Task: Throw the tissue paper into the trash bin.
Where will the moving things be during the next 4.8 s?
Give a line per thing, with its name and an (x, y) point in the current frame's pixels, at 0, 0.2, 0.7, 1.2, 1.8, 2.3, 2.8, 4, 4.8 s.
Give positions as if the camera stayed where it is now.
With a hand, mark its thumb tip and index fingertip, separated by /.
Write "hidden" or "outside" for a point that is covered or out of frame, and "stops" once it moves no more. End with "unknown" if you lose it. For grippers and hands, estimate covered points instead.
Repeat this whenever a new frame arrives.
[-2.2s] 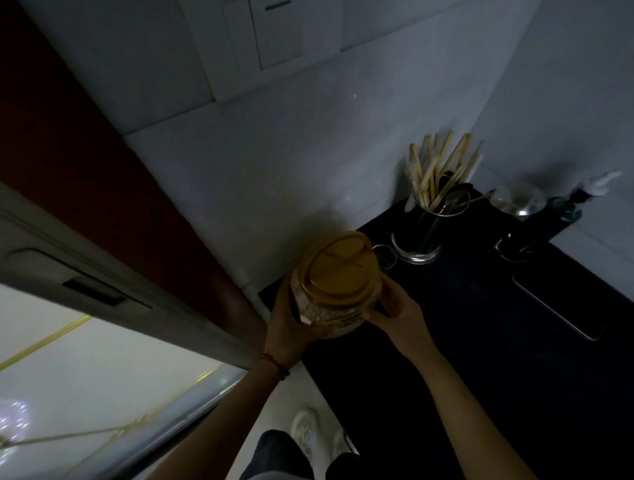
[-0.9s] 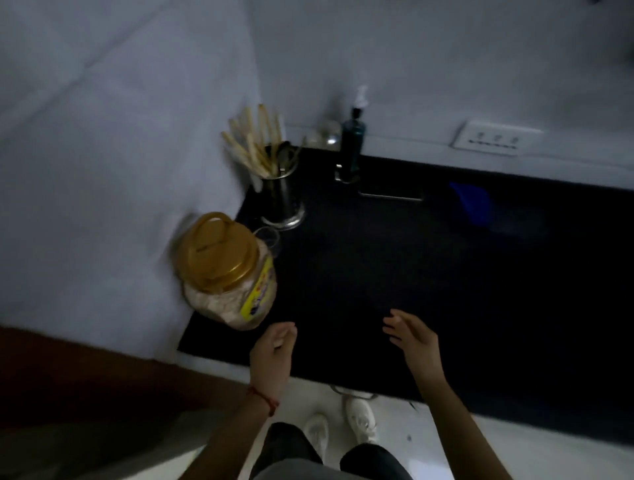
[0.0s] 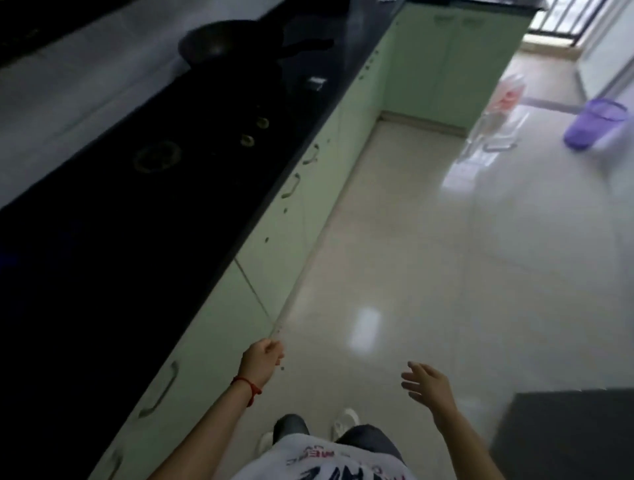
crumpled white tissue: hidden hidden outside outside outside outside outside (383, 0) (449, 1)
left hand: (281, 344)/(284, 355) (329, 332)/(332, 342) (350, 247)/(354, 248) (416, 150)/(420, 150) (404, 117)/(408, 115) (424, 56)/(428, 53) (415, 42)/(417, 44) (391, 12)/(383, 14) outside/(419, 7)
right hand: (410, 364)/(404, 367) (454, 385)/(446, 387) (471, 258)/(465, 261) (501, 201)/(495, 206) (491, 107)/(488, 109) (486, 79)/(482, 84) (470, 32)/(467, 36) outside (451, 0)/(451, 0)

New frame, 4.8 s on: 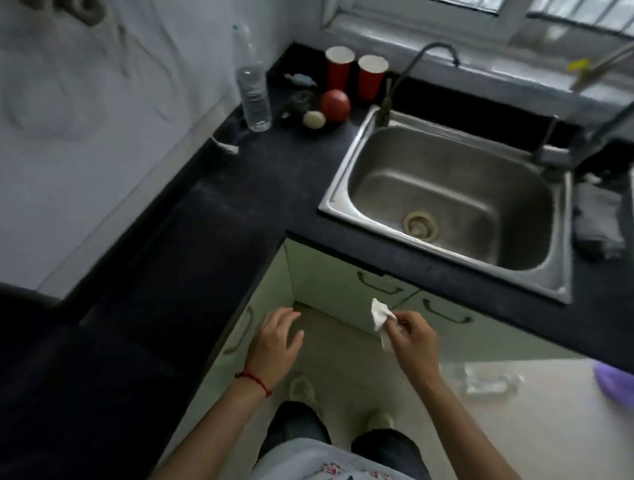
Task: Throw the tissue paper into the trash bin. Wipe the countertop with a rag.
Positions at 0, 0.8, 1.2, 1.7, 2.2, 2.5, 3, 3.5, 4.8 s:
crumpled white tissue: (382, 319) outside outside outside outside outside outside outside hidden
left hand: (302, 328)/(296, 317) outside outside outside outside outside outside outside outside
right hand: (387, 318)/(387, 322) outside outside outside outside outside outside outside outside

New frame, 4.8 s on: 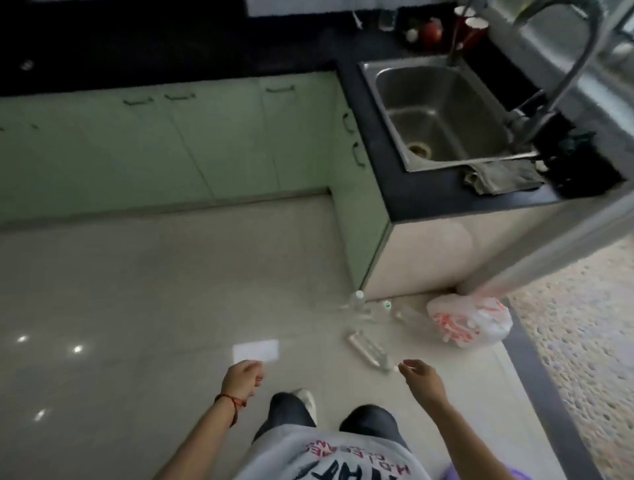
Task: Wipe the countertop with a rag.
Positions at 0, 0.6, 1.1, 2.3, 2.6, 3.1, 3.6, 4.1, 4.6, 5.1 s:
left hand: (260, 367)/(262, 372) (149, 359)/(154, 361) (52, 354)/(61, 353) outside outside outside outside outside outside outside
right hand: (398, 368)/(400, 367) (266, 282)/(271, 284) (122, 232)/(129, 236) outside outside outside outside outside outside outside

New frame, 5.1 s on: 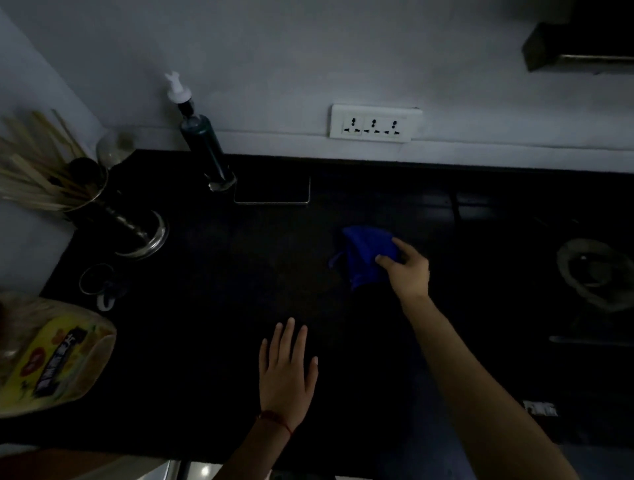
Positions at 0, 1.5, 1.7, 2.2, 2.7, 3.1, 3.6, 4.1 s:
blue rag: (369, 254) outside outside outside outside outside outside outside
left hand: (312, 353)/(303, 334) outside outside outside outside outside outside outside
right hand: (377, 254)/(393, 238) outside outside outside outside outside outside outside

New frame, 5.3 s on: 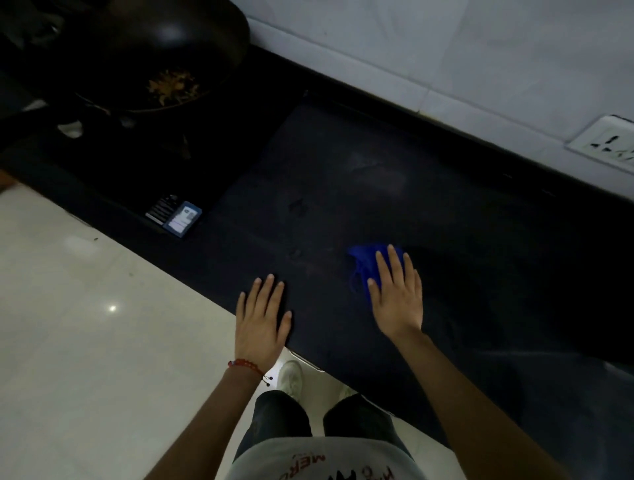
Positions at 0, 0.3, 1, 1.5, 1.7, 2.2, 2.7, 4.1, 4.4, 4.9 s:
blue rag: (376, 269) (326, 236) (290, 243) (372, 250) (346, 283) (427, 327) (396, 339) (94, 343) (43, 308) outside
left hand: (287, 308)/(279, 284) (241, 283)/(232, 263) (241, 284)/(233, 264) (255, 289)/(245, 270) (282, 312)/(274, 295) (284, 316)/(274, 298) (283, 330)/(274, 308) outside outside outside
right hand: (371, 277)/(380, 254) (321, 248)/(331, 225) (293, 255)/(301, 233) (365, 261)/(377, 238) (348, 306)/(354, 282) (429, 343)/(441, 310) (401, 353)/(415, 317) (92, 342)/(112, 331) (36, 307)/(56, 292) outside

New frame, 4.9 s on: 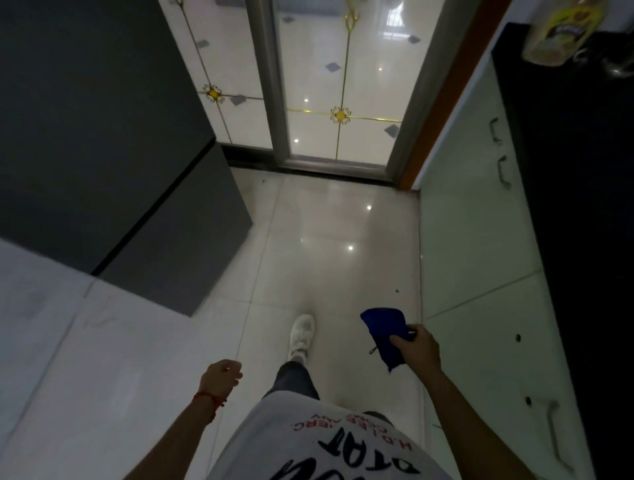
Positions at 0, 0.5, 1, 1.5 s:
blue rag: (386, 335) (404, 274) (483, 205) (623, 163)
left hand: (239, 367)/(242, 371) (301, 214)/(302, 221) (422, 154)/(419, 159) (563, 123)/(560, 124)
right hand: (391, 338)/(403, 328) (405, 275)/(419, 277) (486, 208)/(497, 211) (626, 166)/outside

